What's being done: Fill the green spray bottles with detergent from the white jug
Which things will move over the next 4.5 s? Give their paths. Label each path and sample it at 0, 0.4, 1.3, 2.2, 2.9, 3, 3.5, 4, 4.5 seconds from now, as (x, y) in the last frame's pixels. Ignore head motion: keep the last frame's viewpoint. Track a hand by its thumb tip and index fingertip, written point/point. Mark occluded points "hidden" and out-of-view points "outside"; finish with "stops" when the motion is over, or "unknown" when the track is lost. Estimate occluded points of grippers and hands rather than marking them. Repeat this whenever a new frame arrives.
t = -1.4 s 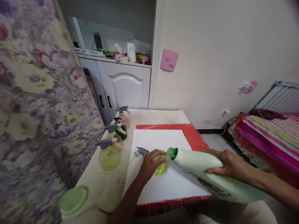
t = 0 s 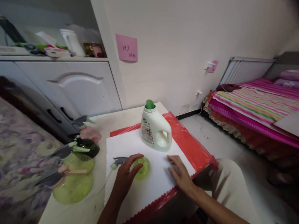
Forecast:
green spray bottle: (141, 168) (143, 168) (143, 173) stops
grey spray head with green trigger: (120, 162) (120, 162) (121, 165) hidden (120, 151) (129, 151) (139, 158) stops
left hand: (141, 163)/(142, 157) (142, 163)/(141, 157) (113, 174)/(114, 168) unknown
right hand: (170, 168)/(168, 157) (162, 187)/(157, 174) (141, 182)/(147, 159) (141, 182)/(145, 159) stops

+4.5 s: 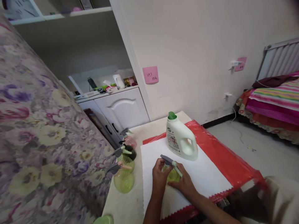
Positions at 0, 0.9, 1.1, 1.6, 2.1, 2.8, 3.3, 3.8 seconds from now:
green spray bottle: (173, 175) (174, 191) (176, 192) (171, 182) (174, 188) (173, 186) (178, 181) (172, 174)
grey spray head with green trigger: (169, 161) (158, 164) (158, 164) (155, 165) (160, 168) (161, 166) (170, 155) (168, 153)
left hand: (173, 166)/(167, 164) (163, 169)/(165, 163) (164, 171)/(166, 165) (161, 168)/(161, 163) (166, 172)/(167, 168) (165, 170)/(165, 163) (180, 185)/(176, 164) (177, 175)/(167, 161)
right hand: (170, 183)/(172, 162) (181, 181)/(172, 173) (178, 175)/(171, 182) (179, 177)/(173, 171) (179, 173)/(167, 186) (178, 172)/(171, 186) (182, 169)/(172, 186) (179, 182)/(178, 164)

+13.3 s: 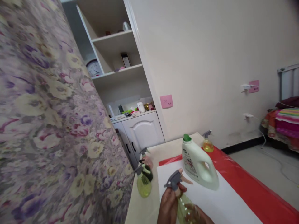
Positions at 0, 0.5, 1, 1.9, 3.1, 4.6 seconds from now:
white detergent jug: (198, 164) (198, 164) (198, 164) (198, 164) (198, 164) (210, 162)
green spray bottle: hidden (190, 221) (197, 210) (204, 207) (192, 197) (194, 199)
grey spray head with pink trigger: (176, 180) (163, 179) (139, 182) (170, 191) stops
left hand: (174, 192)/(179, 187) (168, 188)/(165, 179) (147, 187)/(144, 181) (167, 202)/(168, 191) (194, 214)/(182, 190) (195, 221)/(184, 193)

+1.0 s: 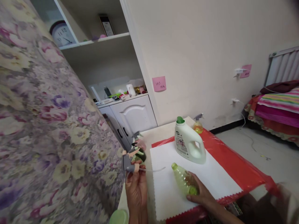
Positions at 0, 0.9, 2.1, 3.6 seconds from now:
white detergent jug: (189, 142) (189, 142) (189, 142) (201, 142)
green spray bottle: (185, 182) (191, 179) (181, 172) (182, 173)
grey spray head with pink trigger: (129, 164) (161, 169) stops
left hand: (138, 169)/(134, 164) (158, 178)/(159, 169) (182, 184)/(172, 167) (183, 190)/(174, 169)
right hand: (188, 199)/(186, 173) (194, 193)/(191, 170) (202, 162)/(203, 152) (204, 138)/(207, 137)

